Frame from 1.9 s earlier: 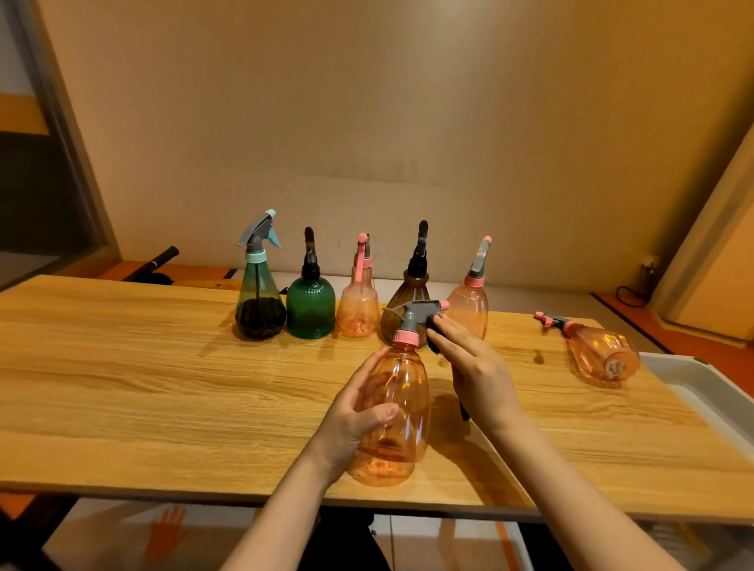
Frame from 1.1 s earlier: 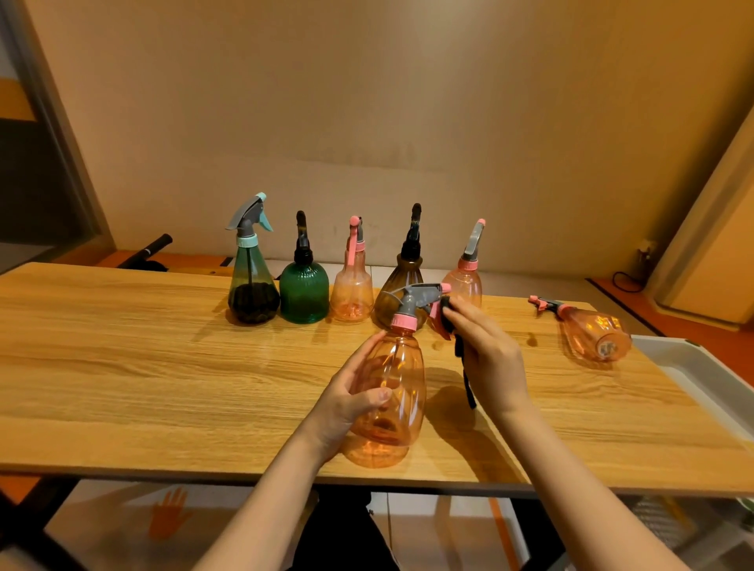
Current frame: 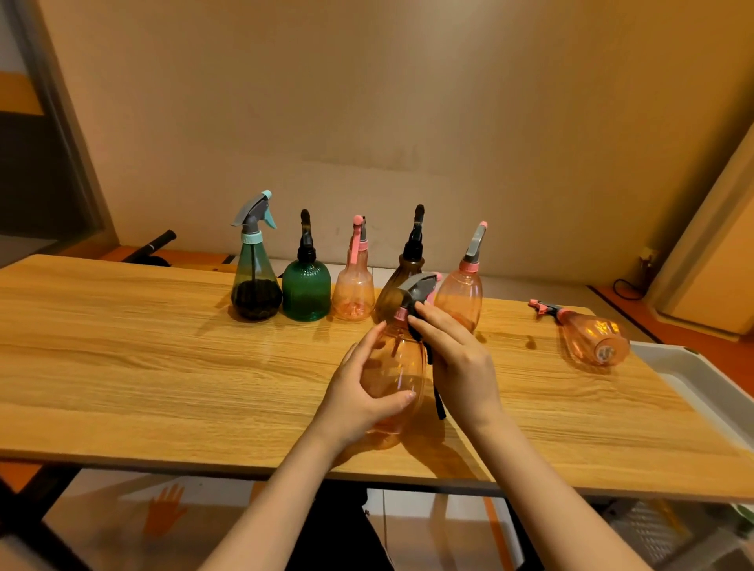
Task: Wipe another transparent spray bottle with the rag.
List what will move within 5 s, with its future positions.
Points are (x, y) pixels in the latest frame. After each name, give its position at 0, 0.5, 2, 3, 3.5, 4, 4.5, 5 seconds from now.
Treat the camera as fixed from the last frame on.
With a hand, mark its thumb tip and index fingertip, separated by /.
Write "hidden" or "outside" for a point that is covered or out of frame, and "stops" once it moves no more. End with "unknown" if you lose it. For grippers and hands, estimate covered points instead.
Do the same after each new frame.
rounded transparent pink spray bottle: (394, 372) (396, 366) (407, 373) (405, 371) (408, 363) stops
black rag: (424, 341) (426, 345) (448, 368) (446, 377) (446, 338) (435, 332) (458, 296) (443, 326)
left hand: (418, 391)/(385, 319) (415, 387)/(380, 326) (431, 386)/(400, 334) (426, 394)/(400, 338) (425, 383)/(409, 339) (431, 403)/(401, 338) (422, 399)/(395, 332) (426, 399)/(397, 331)
right hand: (425, 341)/(412, 312) (424, 341)/(415, 314) (445, 357)/(447, 328) (438, 355)/(438, 325) (440, 324)/(440, 298) (424, 338)/(419, 304) (457, 302)/(450, 276) (448, 336)/(427, 310)

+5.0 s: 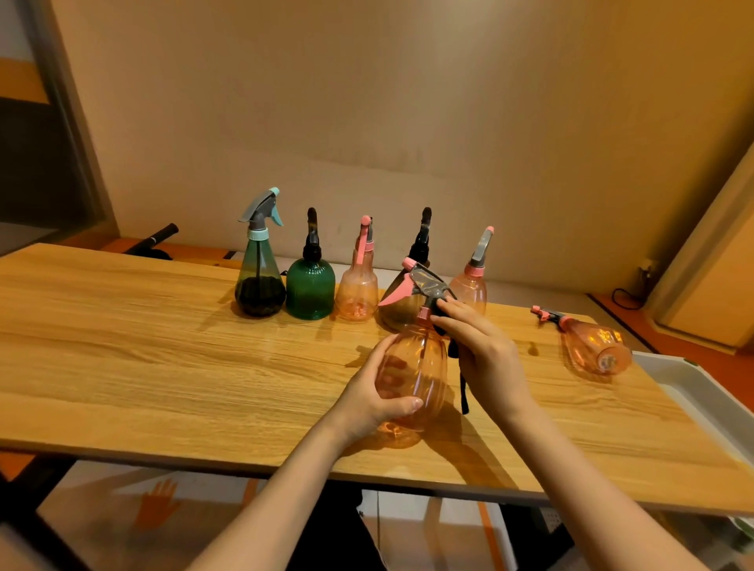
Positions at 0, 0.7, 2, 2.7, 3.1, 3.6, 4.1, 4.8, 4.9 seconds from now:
rounded transparent pink spray bottle: (416, 366) (415, 364) (419, 367) (417, 365) (413, 367) (404, 360) (408, 360) (403, 360) (400, 358)
black rag: (448, 330) (447, 315) (454, 313) (440, 353) (448, 374) (439, 362) (459, 305) (440, 299) (430, 294)
left hand: (430, 402)/(402, 333) (430, 404)/(404, 334) (431, 408)/(406, 335) (425, 404)/(404, 336) (408, 392)/(395, 324) (417, 398)/(391, 331) (412, 402)/(393, 327) (413, 404)/(387, 329) (412, 404)/(383, 331)
right hand: (453, 340)/(433, 313) (464, 328)/(434, 302) (472, 326)/(446, 295) (459, 372)/(431, 334) (448, 369)/(435, 335) (437, 356)/(426, 320) (457, 289)/(445, 259) (438, 289)/(415, 259) (429, 284)/(406, 257)

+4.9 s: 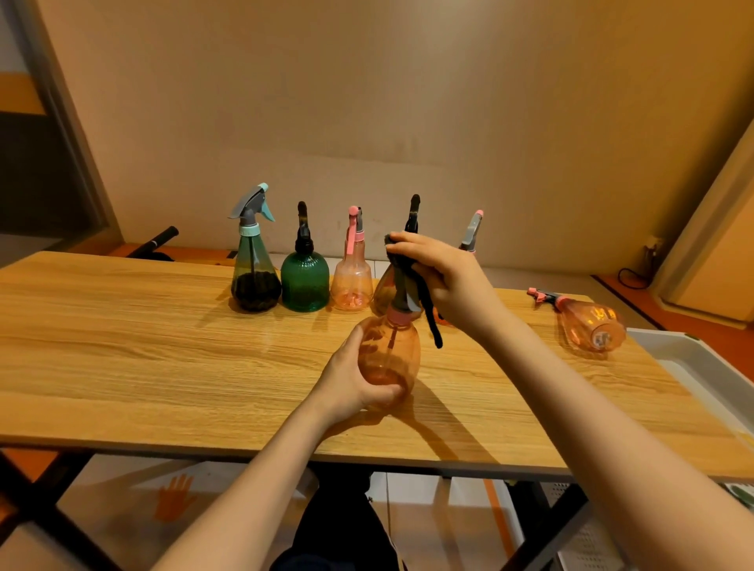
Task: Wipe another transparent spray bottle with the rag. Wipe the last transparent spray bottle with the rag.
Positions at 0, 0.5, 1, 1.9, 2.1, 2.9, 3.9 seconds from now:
rounded transparent pink spray bottle: (391, 344) (379, 340) (308, 320) (255, 303) (251, 303) stops
black rag: (416, 279) (436, 353) (410, 374) (390, 366) (388, 369) (465, 377) (616, 386)
left hand: (405, 388)/(375, 318) (393, 378)/(357, 313) (316, 348)/(279, 292) (275, 332)/(203, 298) (266, 330)/(216, 301) (405, 370)/(380, 327) (618, 284)/(571, 304)
right hand: (414, 269)/(390, 244) (443, 352)/(416, 315) (398, 373)/(392, 352) (371, 367)/(369, 345) (373, 370)/(369, 346) (459, 385)/(449, 359) (601, 374)/(619, 359)

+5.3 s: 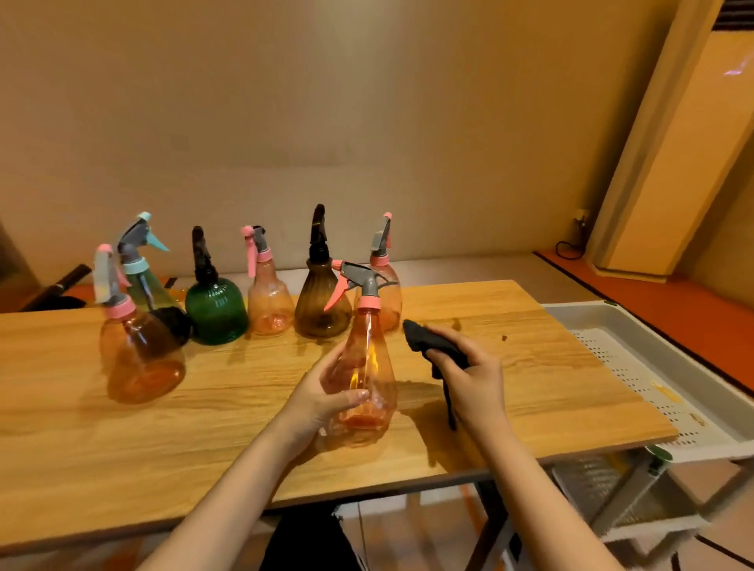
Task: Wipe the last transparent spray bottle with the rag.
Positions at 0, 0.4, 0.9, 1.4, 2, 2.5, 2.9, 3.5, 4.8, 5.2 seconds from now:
conical transparent orange spray bottle: (364, 371) (300, 369) (287, 362) (291, 360) (275, 358) (285, 365) (290, 375) (273, 365) (262, 365) (270, 363)
black rag: (436, 346) (332, 327) (326, 385) (325, 389) (319, 394) (328, 386) (318, 335) (309, 403) (324, 400) (314, 400)
left hand: (374, 397)/(359, 337) (318, 397)/(298, 335) (309, 390)/(301, 344) (308, 394)/(284, 338) (285, 385)/(287, 340) (307, 392)/(297, 341) (305, 394)/(297, 342) (283, 375)/(289, 343) (274, 384)/(288, 343) (292, 382)/(290, 343)
right hand: (426, 353)/(428, 326) (329, 337)/(324, 301) (319, 394)/(313, 360) (328, 400)/(315, 365) (329, 406)/(304, 374) (333, 399)/(314, 369) (318, 340)/(306, 308) (317, 416)/(297, 380) (327, 407)/(325, 367) (323, 414)/(306, 375)

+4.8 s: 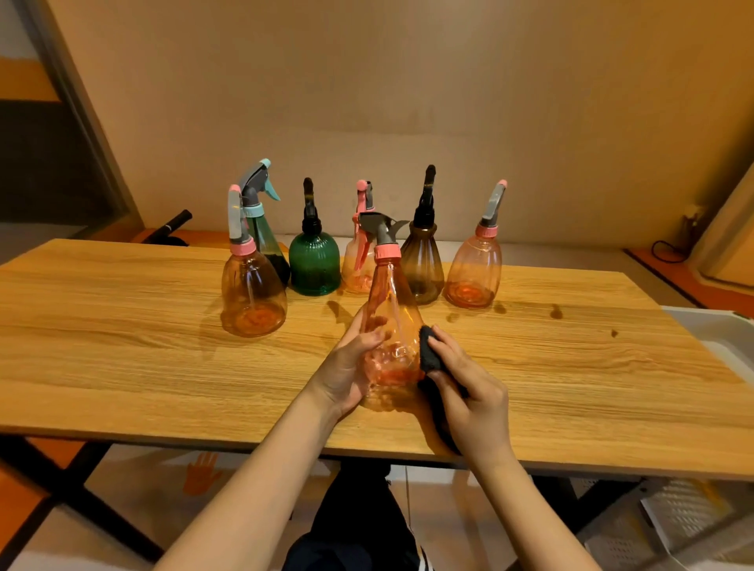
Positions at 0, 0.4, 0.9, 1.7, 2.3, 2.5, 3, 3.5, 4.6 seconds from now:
conical transparent orange spray bottle: (390, 317) (394, 318) (407, 335) (382, 322) (367, 308) (377, 311) (376, 322) (400, 344) (387, 329)
black rag: (432, 364) (424, 361) (431, 312) (417, 355) (414, 360) (422, 355) (413, 358) (420, 312) (413, 350)
left hand: (398, 338)/(397, 302) (411, 339)/(397, 302) (422, 360)/(404, 305) (383, 327)/(387, 302) (369, 315)/(379, 300) (372, 318)/(378, 300) (395, 339)/(385, 303) (413, 359)/(415, 317) (386, 329)/(390, 305)
right hand: (433, 371)/(438, 330) (429, 377)/(421, 335) (428, 320)/(427, 282) (424, 369)/(414, 329) (422, 369)/(412, 336) (425, 367)/(424, 331) (424, 370)/(410, 337) (422, 328)/(416, 286) (422, 366)/(413, 327)

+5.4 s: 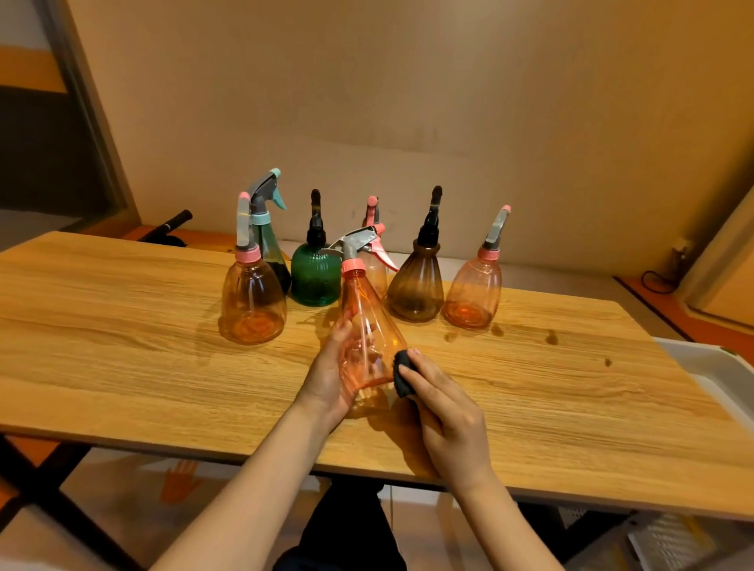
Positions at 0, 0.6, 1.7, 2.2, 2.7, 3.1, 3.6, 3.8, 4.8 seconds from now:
conical transparent orange spray bottle: (368, 326) (370, 338) (395, 352) (395, 351) (383, 341) (375, 339) (364, 332) (364, 331) (393, 348)
black rag: (404, 377) (407, 378) (423, 334) (428, 343) (410, 361) (397, 366) (392, 367) (392, 368) (415, 361)
left hand: (367, 322)/(376, 318) (384, 347)/(379, 318) (406, 362)/(394, 317) (401, 359)/(392, 316) (376, 332)/(369, 311) (358, 330)/(360, 313) (343, 322)/(351, 305) (338, 321)/(353, 306) (387, 347)/(388, 321)
right hand: (419, 389)/(406, 357) (419, 388)/(407, 358) (419, 333)/(420, 303) (422, 350)/(427, 317) (408, 375)/(405, 339) (402, 383)/(396, 346) (398, 381)/(389, 349) (400, 382)/(391, 348) (415, 373)/(409, 340)

